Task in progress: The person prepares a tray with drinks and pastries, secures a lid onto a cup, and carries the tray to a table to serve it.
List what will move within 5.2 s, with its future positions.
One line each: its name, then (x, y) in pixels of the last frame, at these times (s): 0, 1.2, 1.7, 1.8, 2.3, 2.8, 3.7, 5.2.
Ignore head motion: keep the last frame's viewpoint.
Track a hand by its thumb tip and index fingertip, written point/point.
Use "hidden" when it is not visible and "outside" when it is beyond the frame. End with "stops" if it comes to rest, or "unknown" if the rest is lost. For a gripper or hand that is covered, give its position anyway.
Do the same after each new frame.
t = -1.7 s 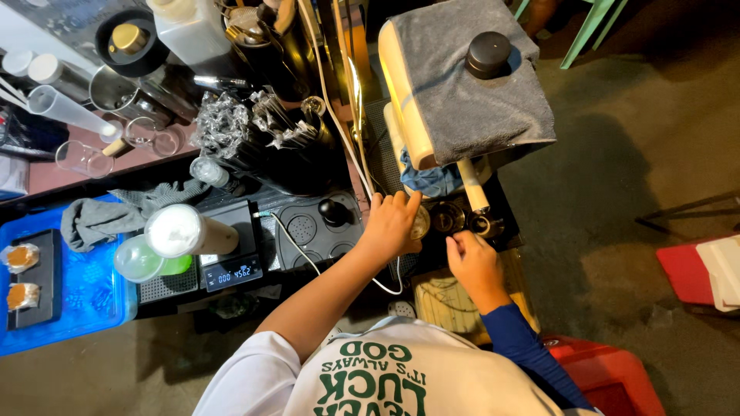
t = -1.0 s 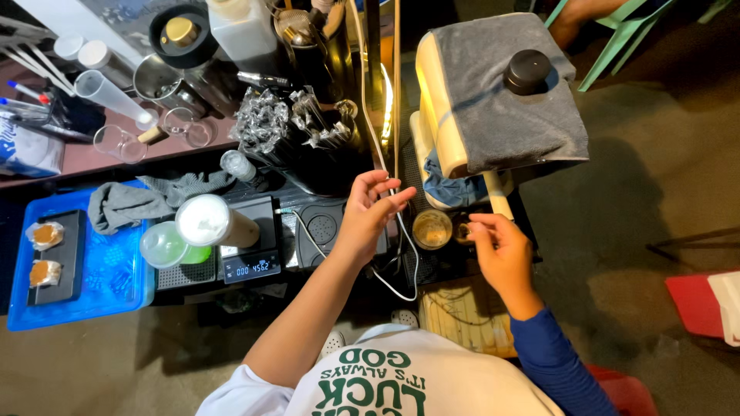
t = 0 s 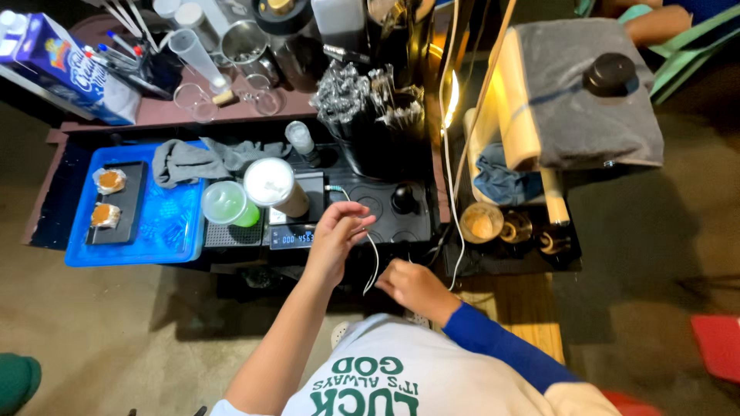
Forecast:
round black coffee distributor: (609, 74) (609, 65) (603, 80) (586, 95) (578, 104) (577, 111) (579, 107) (582, 140)
left hand: (356, 220)/(358, 209) (333, 247)/(340, 243) (384, 234)/(390, 232) (396, 231)/(402, 227) (420, 226)/(423, 222) (414, 227)/(418, 223) (410, 230)/(414, 226) (405, 223)/(410, 223)
right hand: (379, 284)/(386, 282) (602, 79)/(635, 59) (590, 86)/(622, 76) (573, 103)/(607, 85) (565, 115)/(598, 90) (556, 119)/(598, 91) (560, 114)/(595, 88) (559, 149)/(584, 124)

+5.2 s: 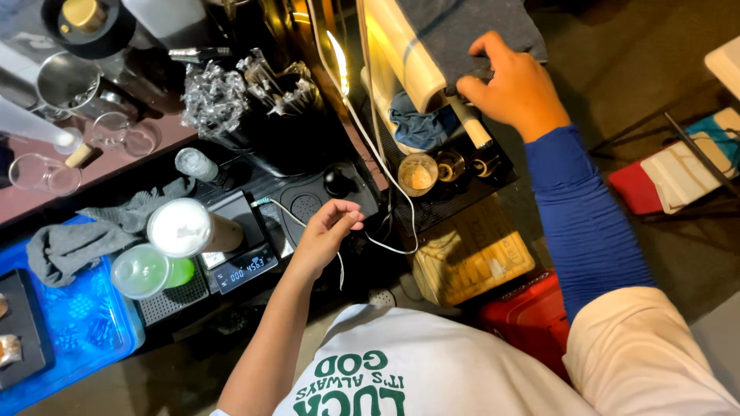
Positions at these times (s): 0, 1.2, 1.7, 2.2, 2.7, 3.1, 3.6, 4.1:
round black coffee distributor: (486, 72) (357, 230) (305, 208) stops
gray cleaning cloth: (98, 233) (98, 233) (98, 233) (98, 233) (98, 233) (98, 233) (88, 240) (1, 274)
black rectangular plate: (21, 329) (21, 329) (21, 329) (21, 329) (21, 329) (21, 329) (21, 329) (64, 321)
orange-topped pastry in wrapper: outside outside outside outside outside outside outside (27, 306)
orange-topped pastry in wrapper: (7, 350) (7, 350) (7, 350) (7, 350) (7, 350) (7, 350) (7, 350) (58, 342)
left hand: (354, 214)/(358, 211) (303, 196)/(306, 194) (271, 287)/(277, 284) (287, 282)/(290, 282) (231, 318)/(231, 311) (35, 352)/(14, 344) (6, 380)/(2, 363) (67, 369)/(59, 350)
right hand: (467, 87)/(481, 55) (348, 245)/(355, 212) (320, 231)/(327, 191) (348, 314)/(374, 283) (295, 369)/(318, 323) (101, 376)/(94, 329) (102, 273)/(85, 269) (84, 310)/(77, 288)

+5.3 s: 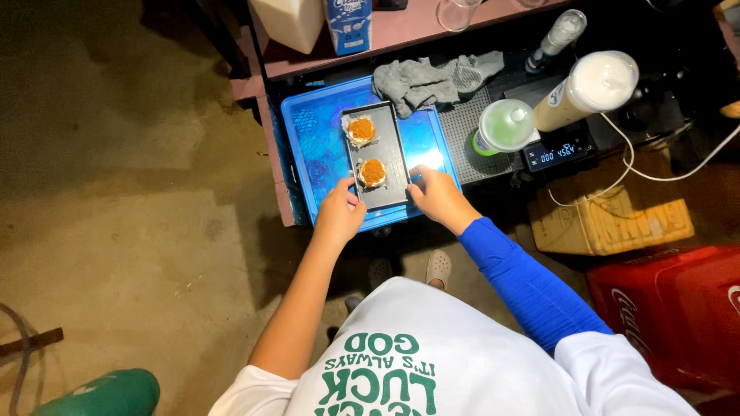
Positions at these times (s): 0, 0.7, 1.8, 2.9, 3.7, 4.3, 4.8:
black rectangular plate: (376, 156) (372, 158) (372, 158) (372, 158) (372, 158) (372, 158) (412, 154)
orange-topped pastry in wrapper: (361, 129) (361, 132) (356, 136) (372, 136) (372, 136) (371, 137) (412, 125)
orange-topped pastry in wrapper: (371, 172) (365, 175) (365, 175) (362, 172) (375, 171) (373, 175) (419, 177)
left hand: (361, 204)/(354, 181) (349, 213)/(343, 204) (336, 146)/(336, 140) (345, 176)/(343, 162) (338, 172)/(342, 162) (347, 160)/(342, 169) (381, 161)/(368, 134)
right hand: (410, 187)/(412, 174) (407, 101)/(401, 91) (375, 119)/(363, 120) (382, 194)/(385, 161) (381, 195)/(384, 155) (399, 182)/(409, 186) (454, 186)/(464, 189)

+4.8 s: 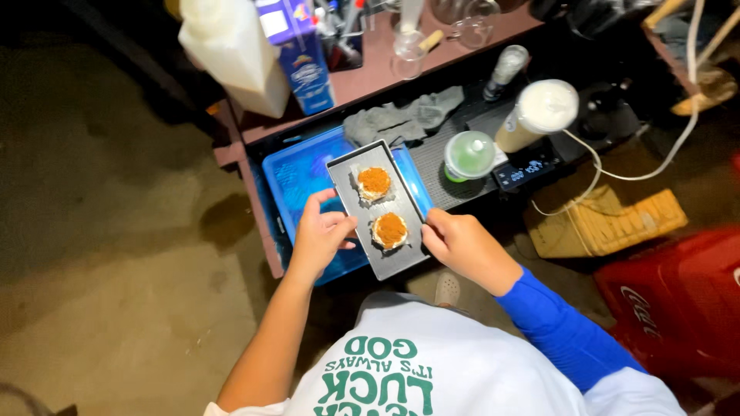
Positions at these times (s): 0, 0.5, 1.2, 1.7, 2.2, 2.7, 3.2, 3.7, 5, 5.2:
black rectangular plate: (379, 209) (549, 183) outside outside outside outside outside stops
orange-topped pastry in wrapper: (373, 183) (571, 144) outside outside outside outside outside stops
orange-topped pastry in wrapper: (390, 230) (539, 207) outside outside outside outside outside stops
lidded cup of green drink: (468, 158) (468, 158) (468, 158) (468, 158) (468, 158) (468, 158) (468, 158) (457, 159) (610, 49) outside
tall cup of foam-topped coffee: (539, 114) (539, 114) (539, 114) (539, 114) (539, 114) (539, 114) (539, 114) (530, 113) outside outside
left hand: (353, 221)/(337, 196) (517, 162)/(518, 129) outside outside outside outside (733, 46)/outside (481, 182)/(418, 148) (639, 78)/outside outside
right hand: (425, 233)/(436, 234) (600, 179)/(575, 182) outside outside outside outside outside (534, 148)/(541, 76) outside outside

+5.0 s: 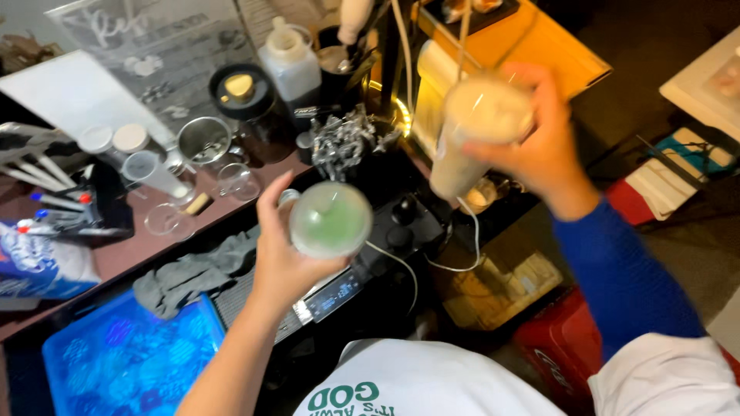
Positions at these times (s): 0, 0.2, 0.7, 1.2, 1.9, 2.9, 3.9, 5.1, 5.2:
lidded cup of green drink: (331, 224) (445, 123) (538, 43) (527, 54) stops
tall cup of foam-topped coffee: (478, 133) (576, 33) (590, 3) (583, 10) stops
wrapped black straw: hidden hidden hidden hidden hidden (340, 162) (618, 164) (592, 112) (598, 115)
left hand: (353, 252)/(286, 178) (462, 158)/(408, 65) (562, 59)/(513, 2) (544, 76)/(504, 19) (416, 142)/(407, 132) (341, 185)/(331, 170) (356, 145)/(355, 141) (335, 98)/(332, 101) (321, 102)/(317, 104)
right hand: (468, 147)/(507, 78) (550, 41)/outside (569, 15)/outside (562, 28)/outside (622, 4)/outside (350, 173)/(342, 162) (732, 186)/(700, 194) (638, 124)/(655, 112) (644, 123)/(658, 117)

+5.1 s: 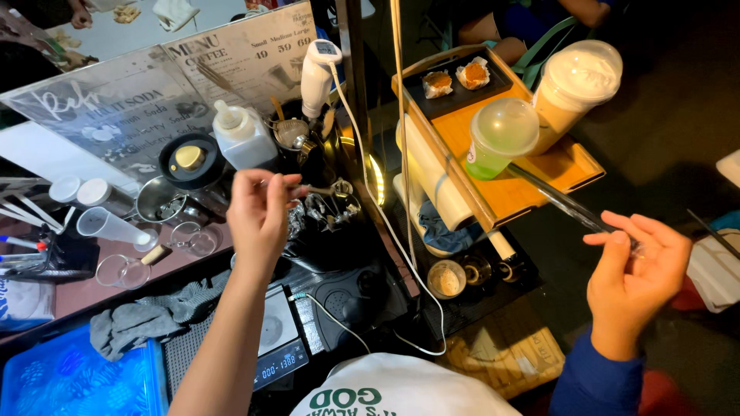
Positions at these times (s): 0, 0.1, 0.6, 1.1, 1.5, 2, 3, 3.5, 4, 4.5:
wrapped black straw: (572, 208) (579, 212) (530, 174) (536, 171) (542, 168) stops
wrapped black straw: (303, 188) (296, 194) (330, 214) (616, 129) (646, 98) (631, 91) (560, 159) (556, 166) stops
left hand: (277, 179)/(276, 181) (248, 194)/(247, 193) (225, 197)/(232, 197) (632, 105)/(609, 100) (599, 56)/(593, 33) (573, 89)/(586, 54) (579, 221)/(587, 209) (569, 213)/(553, 200) (530, 222)/(526, 209) (532, 207)/(536, 178)
right hand: (621, 234)/(641, 224) (629, 234)/(645, 230) (538, 174)/(539, 161) (567, 168)/(579, 158) (595, 115)/(598, 119) (576, 119)/(583, 117) (548, 178)/(537, 153) (587, 189)/(584, 178) (549, 208)/(541, 186) (541, 191)/(535, 179)

